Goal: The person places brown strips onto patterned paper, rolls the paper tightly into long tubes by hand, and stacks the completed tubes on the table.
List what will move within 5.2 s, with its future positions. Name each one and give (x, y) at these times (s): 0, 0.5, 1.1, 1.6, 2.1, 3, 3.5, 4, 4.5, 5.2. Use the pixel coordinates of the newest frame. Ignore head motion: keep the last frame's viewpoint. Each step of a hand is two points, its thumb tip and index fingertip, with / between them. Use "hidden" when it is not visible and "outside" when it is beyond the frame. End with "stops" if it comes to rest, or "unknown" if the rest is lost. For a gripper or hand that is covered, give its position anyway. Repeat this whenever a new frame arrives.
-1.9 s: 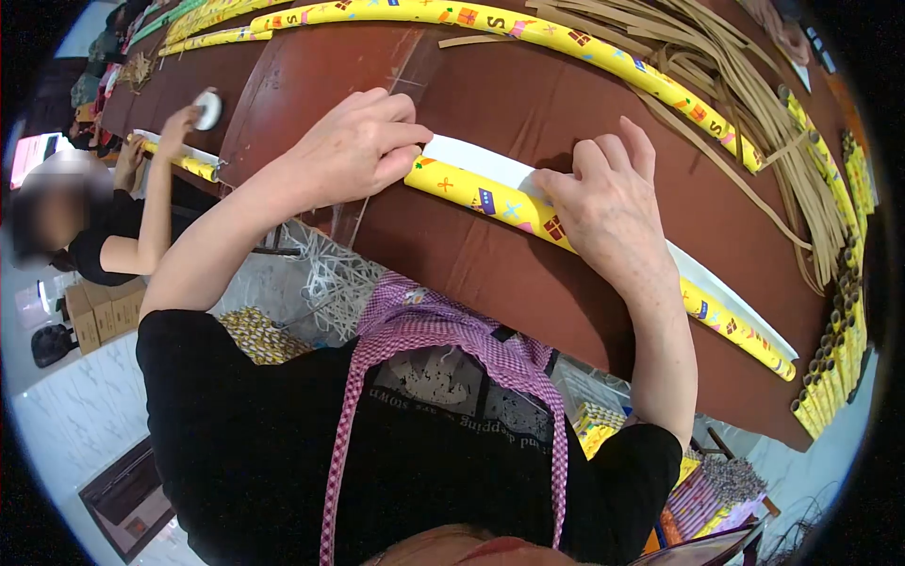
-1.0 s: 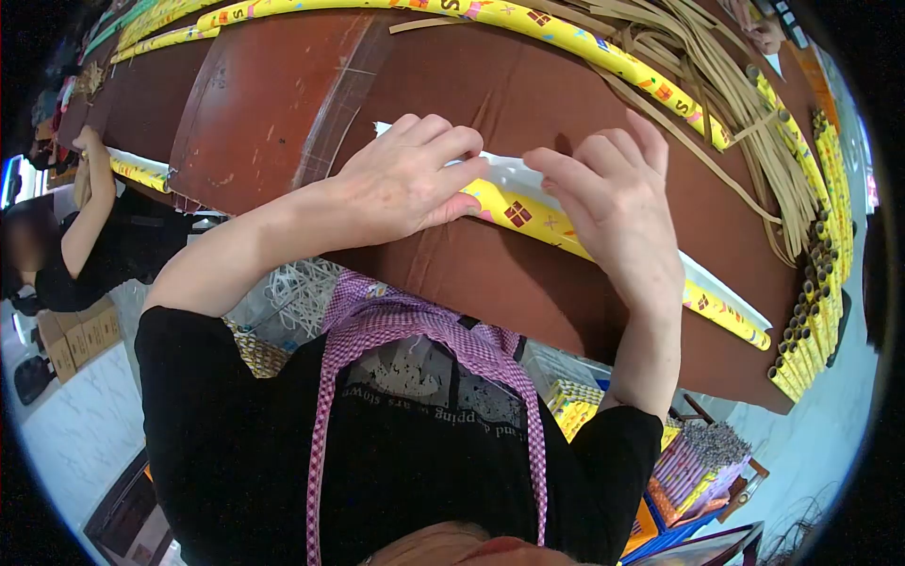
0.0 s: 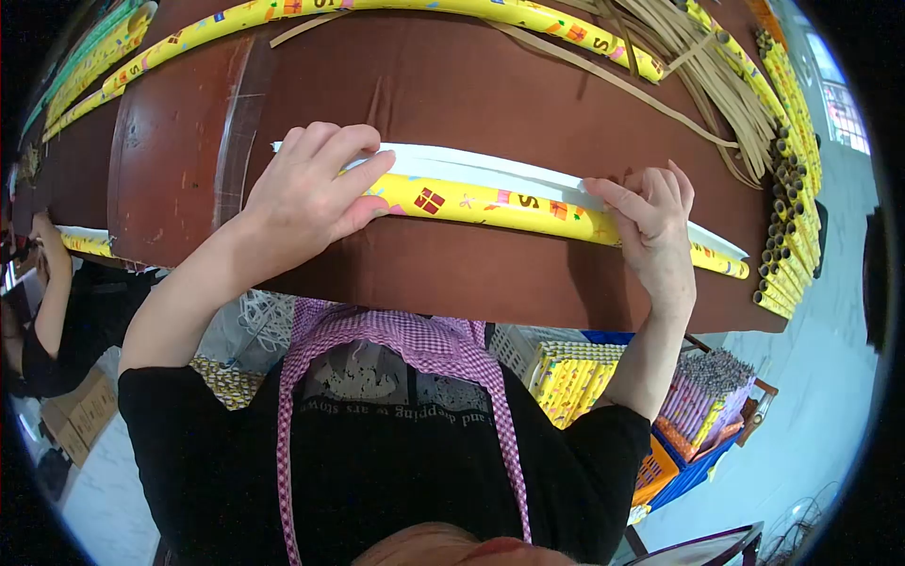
yellow patterned paper tube with white flap: (520, 211) (528, 211) (522, 210) (522, 211) (556, 217) (590, 225) stops
left hand: (371, 207)/(385, 162) (366, 207)/(385, 161) (366, 205)/(384, 160) (377, 209)/(402, 156) (495, 222)/(500, 177) (560, 243)/(564, 185) (560, 249)/(566, 189) (562, 249)/(570, 186) (558, 247)/(571, 186) (568, 250)/(571, 186)
right hand: (617, 202)/(595, 182) (614, 206)/(591, 186) (612, 204)/(588, 182) (616, 204)/(590, 183) (614, 207)/(592, 186) (651, 213)/(637, 198) (695, 239)/(687, 225) (695, 235)/(685, 222) (694, 238)/(682, 219) (686, 243)/(677, 221)

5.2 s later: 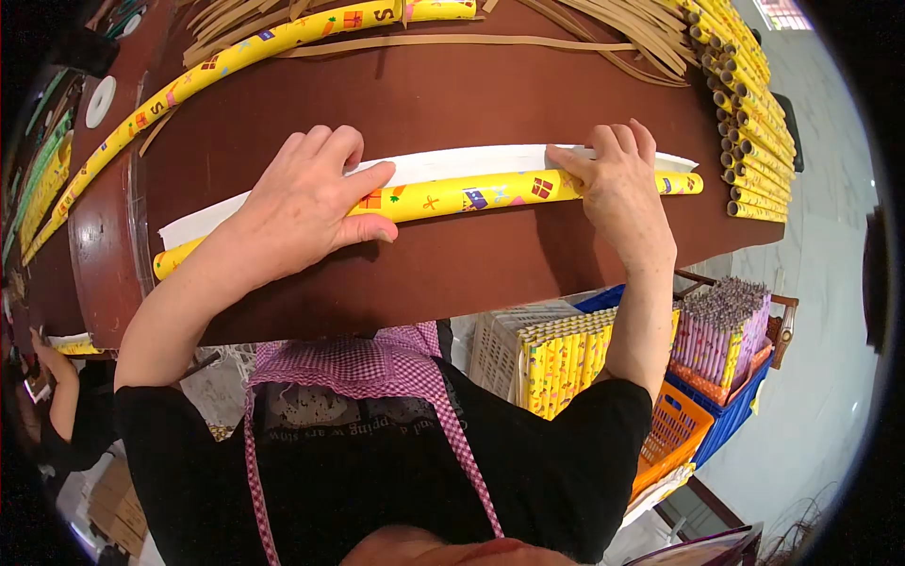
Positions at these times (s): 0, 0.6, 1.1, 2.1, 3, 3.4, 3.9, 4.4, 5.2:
yellow patterned paper tube with white flap: (427, 200) (435, 201) (386, 205) (252, 229) (202, 283) (209, 282) (212, 282) (262, 267) (264, 270)
left hand: (390, 236)/(381, 169) (511, 196)/(501, 157) (370, 248)/(342, 205) (197, 275)/(175, 264) (144, 311)/(132, 282) (147, 315)/(132, 279) (275, 320)/(255, 249) (294, 292)/(280, 232) (297, 298)/(278, 233)
right hand: (583, 173)/(559, 151) (580, 169)/(559, 150) (580, 164)/(557, 151) (469, 179)/(425, 163) (332, 238)/(294, 222) (332, 234)/(296, 219) (323, 235)/(299, 218) (322, 243)/(312, 221) (498, 214)/(454, 204)

